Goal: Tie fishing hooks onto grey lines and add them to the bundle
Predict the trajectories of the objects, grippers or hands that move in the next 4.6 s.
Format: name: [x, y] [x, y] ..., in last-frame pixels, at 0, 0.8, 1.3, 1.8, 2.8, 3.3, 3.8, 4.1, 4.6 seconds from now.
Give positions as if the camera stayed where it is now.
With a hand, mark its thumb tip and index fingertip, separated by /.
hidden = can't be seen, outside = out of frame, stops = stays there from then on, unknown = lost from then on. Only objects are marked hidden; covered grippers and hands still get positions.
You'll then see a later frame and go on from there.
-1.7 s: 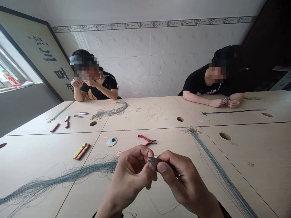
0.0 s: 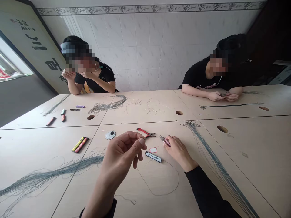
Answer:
black and white lighter: [154, 157] [160, 136] [166, 142] [165, 144] [160, 142] [156, 149] stops
grey line with fishing hook: [163, 194] [161, 194] [162, 194] [162, 194] [162, 188] stops
left hand: [147, 138]/[145, 143] [146, 137]/[147, 144] [152, 141]/[152, 145] [152, 139]/[149, 148] [149, 138]/[149, 146] [153, 139]/[153, 147] [150, 139]/[150, 146] [153, 140]/[151, 148] [153, 141]/[153, 149]
right hand: [166, 143]/[165, 143] [159, 139]/[157, 143] [152, 142]/[153, 151] [152, 142]/[153, 150] [163, 133]/[155, 145] [162, 134]/[155, 154] [160, 134]/[155, 156] [157, 135]/[158, 156] [156, 137]/[160, 157]

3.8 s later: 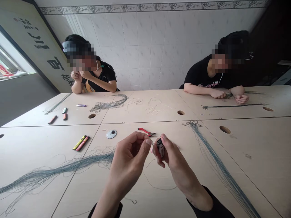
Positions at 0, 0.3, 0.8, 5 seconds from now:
black and white lighter: [161, 148] [162, 149] [161, 150] [290, 186]
grey line with fishing hook: [162, 190] [162, 189] [163, 189] [201, 147]
left hand: [153, 138]/[152, 146] [155, 139]/[153, 148] [155, 140]/[155, 149] [194, 128]/[191, 125]
right hand: [163, 134]/[157, 156] [159, 134]/[160, 156] [158, 136]/[162, 157] [244, 167]/[250, 180]

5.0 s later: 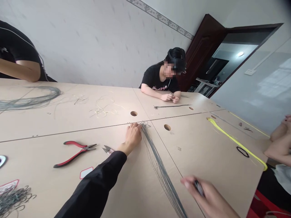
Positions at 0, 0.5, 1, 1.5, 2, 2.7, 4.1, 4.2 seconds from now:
black and white lighter: [199, 188] [153, 123] [147, 123] [152, 126] [129, 157] outside outside [85, 215]
left hand: [143, 132]/[142, 129] [138, 132]/[141, 131] [139, 132]/[141, 131] [126, 135]/[131, 130] outside outside outside outside
right hand: [175, 170]/[179, 179] [147, 125]/[149, 124] [142, 123]/[143, 121] [146, 127]/[148, 128] unknown

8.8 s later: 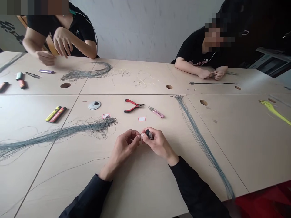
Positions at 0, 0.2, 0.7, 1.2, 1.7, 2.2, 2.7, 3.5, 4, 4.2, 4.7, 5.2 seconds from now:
black and white lighter: [150, 134] [149, 134] [149, 133] [149, 135] [150, 134] [150, 134] [149, 135] [146, 134] [145, 139] [145, 137] stops
grey line with fishing hook: [64, 170] [64, 169] [63, 168] [57, 171] [58, 172] [57, 173] [58, 173] [59, 174] [59, 173] stops
right hand: [141, 135]/[142, 138] [141, 136]/[142, 139] [140, 133]/[141, 137] [140, 134]/[142, 139] [141, 133]/[142, 137] [141, 132]/[141, 135] [141, 135]/[143, 139] [145, 127]/[142, 134] [144, 127]/[141, 143] [144, 127]/[143, 143] [144, 130]/[146, 142] [144, 130]/[146, 143]

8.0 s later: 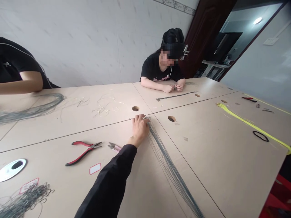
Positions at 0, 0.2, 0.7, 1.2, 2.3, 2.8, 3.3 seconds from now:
black and white lighter: hidden hidden hidden outside [71, 203] [68, 188] [72, 188]
left hand: [144, 124]/[150, 121] [142, 124]/[148, 119] [70, 179]/[80, 171] outside outside outside outside

